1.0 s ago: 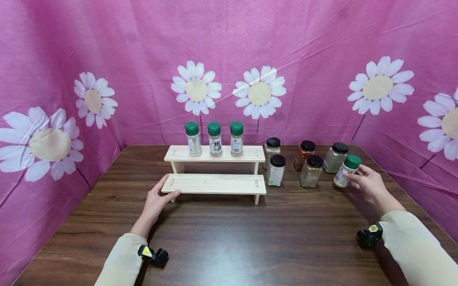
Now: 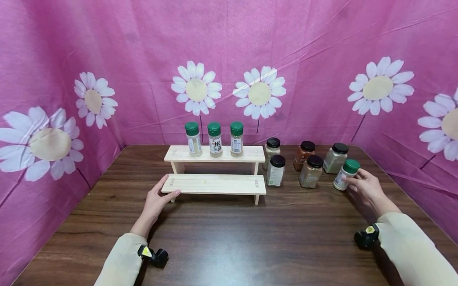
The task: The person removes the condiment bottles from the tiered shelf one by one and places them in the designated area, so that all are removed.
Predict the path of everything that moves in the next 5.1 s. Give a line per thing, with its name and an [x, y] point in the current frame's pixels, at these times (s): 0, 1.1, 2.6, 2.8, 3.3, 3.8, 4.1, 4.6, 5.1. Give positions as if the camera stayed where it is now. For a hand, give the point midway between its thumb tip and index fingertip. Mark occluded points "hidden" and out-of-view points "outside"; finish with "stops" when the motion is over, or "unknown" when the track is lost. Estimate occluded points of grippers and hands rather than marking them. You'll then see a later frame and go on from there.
right hand: [353, 174] [361, 161] [328, 131] [315, 129] [290, 128] [268, 131] [257, 133] [243, 136] [238, 136]

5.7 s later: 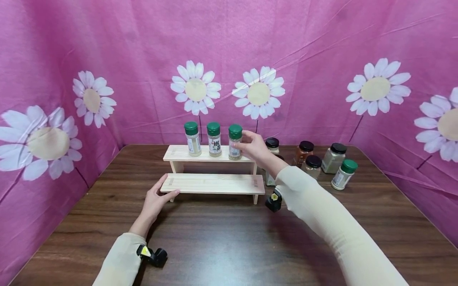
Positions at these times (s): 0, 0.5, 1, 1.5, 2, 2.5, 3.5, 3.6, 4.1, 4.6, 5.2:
green-capped spice bottle, bluish label: [235, 142] [239, 146] [248, 152] [259, 159] [273, 167] [280, 173] [281, 184] [281, 185] stops
right hand: [237, 138] [240, 143] [251, 149] [263, 157] [276, 165] [284, 174] [286, 184] [285, 185] [284, 188] [284, 188] [285, 184]

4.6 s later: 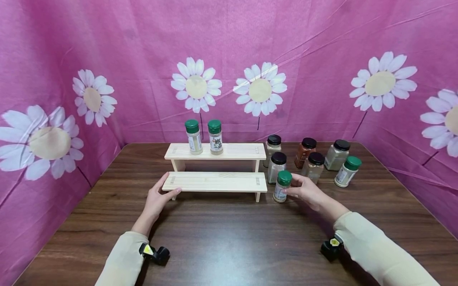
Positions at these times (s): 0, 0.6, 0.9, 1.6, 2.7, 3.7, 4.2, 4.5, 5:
right hand: [287, 186] [287, 182] [287, 175] [280, 151] [250, 131] [225, 129] [217, 131] stops

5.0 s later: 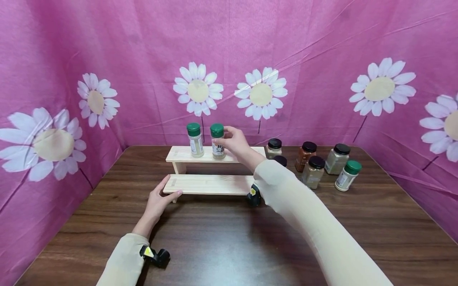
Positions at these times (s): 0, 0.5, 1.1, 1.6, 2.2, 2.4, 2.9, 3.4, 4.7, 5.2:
green-capped spice bottle, black lettering: [218, 141] [224, 141] [241, 142] [259, 142] [291, 141] [300, 142] [317, 152] [322, 169] [321, 191] [321, 192]
right hand: [218, 135] [225, 133] [243, 135] [263, 135] [295, 134] [305, 135] [324, 146] [333, 164] [329, 187] [330, 189]

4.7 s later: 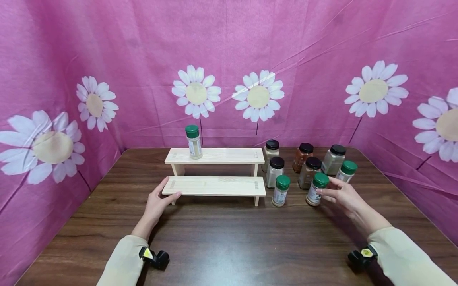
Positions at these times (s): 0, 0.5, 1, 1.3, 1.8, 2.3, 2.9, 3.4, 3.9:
right hand: [325, 186] [326, 188] [328, 188] [327, 185] [327, 171] [326, 159] [311, 151] [289, 145] [268, 141]

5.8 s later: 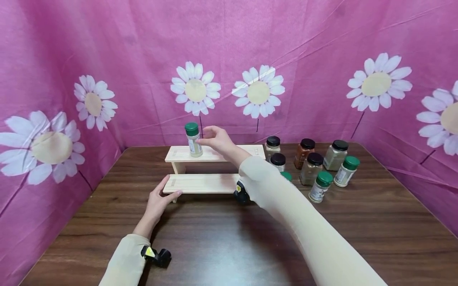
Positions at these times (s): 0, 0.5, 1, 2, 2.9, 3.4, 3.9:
green-capped spice bottle, pale label: [194, 140] [194, 140] [194, 140] [199, 141] [212, 143] [238, 141] [266, 141]
right hand: [203, 135] [199, 134] [194, 132] [199, 132] [212, 134] [241, 132] [270, 131]

